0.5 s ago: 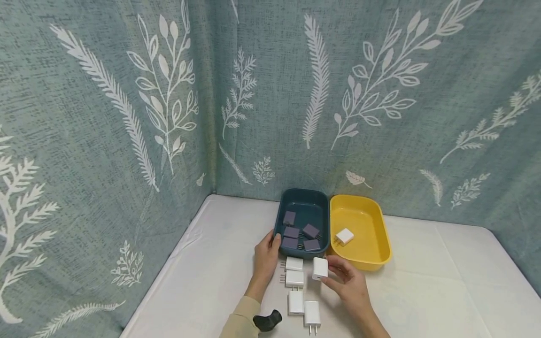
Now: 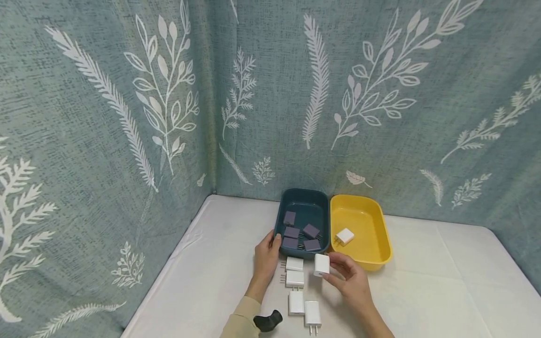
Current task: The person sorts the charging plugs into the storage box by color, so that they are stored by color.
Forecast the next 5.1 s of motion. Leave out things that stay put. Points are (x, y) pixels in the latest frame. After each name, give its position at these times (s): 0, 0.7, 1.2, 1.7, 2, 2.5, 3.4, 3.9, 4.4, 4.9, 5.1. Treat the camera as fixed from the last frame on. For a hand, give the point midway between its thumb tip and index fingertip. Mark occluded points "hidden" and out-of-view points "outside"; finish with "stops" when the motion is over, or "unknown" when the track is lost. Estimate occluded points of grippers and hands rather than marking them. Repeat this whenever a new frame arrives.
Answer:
white charging plug: (322, 265) (329, 261) (331, 259) (338, 256) (342, 255) (348, 252) (357, 249) (362, 246) (364, 244) (364, 244) (363, 248)
right hand: (313, 261) (320, 257) (324, 257) (329, 253) (333, 252) (339, 251) (348, 248) (353, 245) stops

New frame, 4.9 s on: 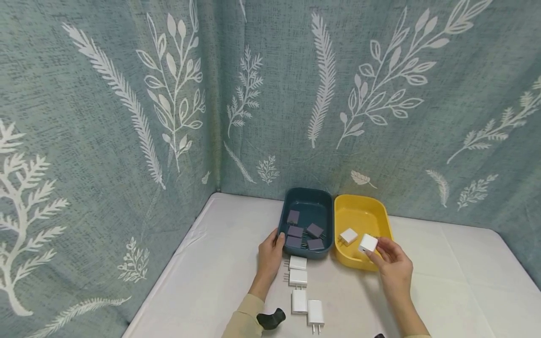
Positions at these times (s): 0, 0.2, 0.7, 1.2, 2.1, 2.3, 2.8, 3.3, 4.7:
white charging plug: (369, 244) (367, 248) (355, 249) stops
right hand: (359, 242) (359, 243) (360, 243) (358, 245) (352, 249) (350, 250) (343, 254) (338, 257) (318, 266)

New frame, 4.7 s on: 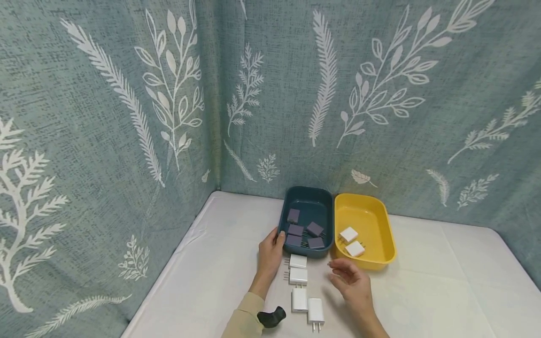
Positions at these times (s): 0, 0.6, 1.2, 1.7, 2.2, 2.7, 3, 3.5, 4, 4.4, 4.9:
right hand: (317, 265) (309, 267) (304, 269) (299, 269) (295, 270) stops

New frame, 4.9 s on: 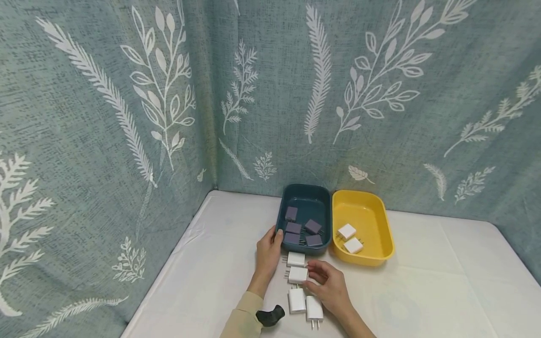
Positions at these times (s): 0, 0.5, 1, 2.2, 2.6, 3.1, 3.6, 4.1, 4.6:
white charging plug: (298, 275) (300, 274) (299, 273) (306, 264) (309, 261) (314, 260) (319, 257) (322, 255) (325, 255)
right hand: (294, 270) (296, 269) (295, 268) (303, 259) (305, 258) (311, 256) (316, 253) (319, 253) (322, 253)

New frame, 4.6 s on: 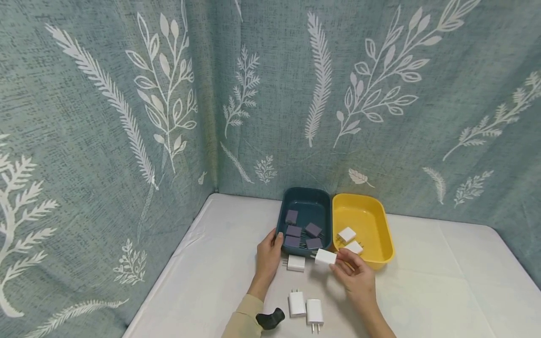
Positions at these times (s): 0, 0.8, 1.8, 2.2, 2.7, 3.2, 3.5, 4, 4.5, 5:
white charging plug: (325, 258) (334, 254) (349, 249) (354, 246) (363, 243) (367, 241) (372, 239) (375, 236) (370, 252) (370, 252)
right hand: (322, 255) (331, 251) (344, 247) (349, 245) (358, 243) (363, 240) (367, 238) stops

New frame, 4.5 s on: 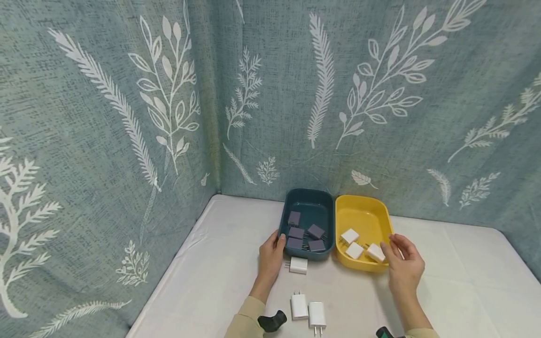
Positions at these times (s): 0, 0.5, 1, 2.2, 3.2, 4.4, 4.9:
right hand: (373, 236) (371, 239) (369, 241) (362, 249) (352, 256) (337, 267) (326, 275)

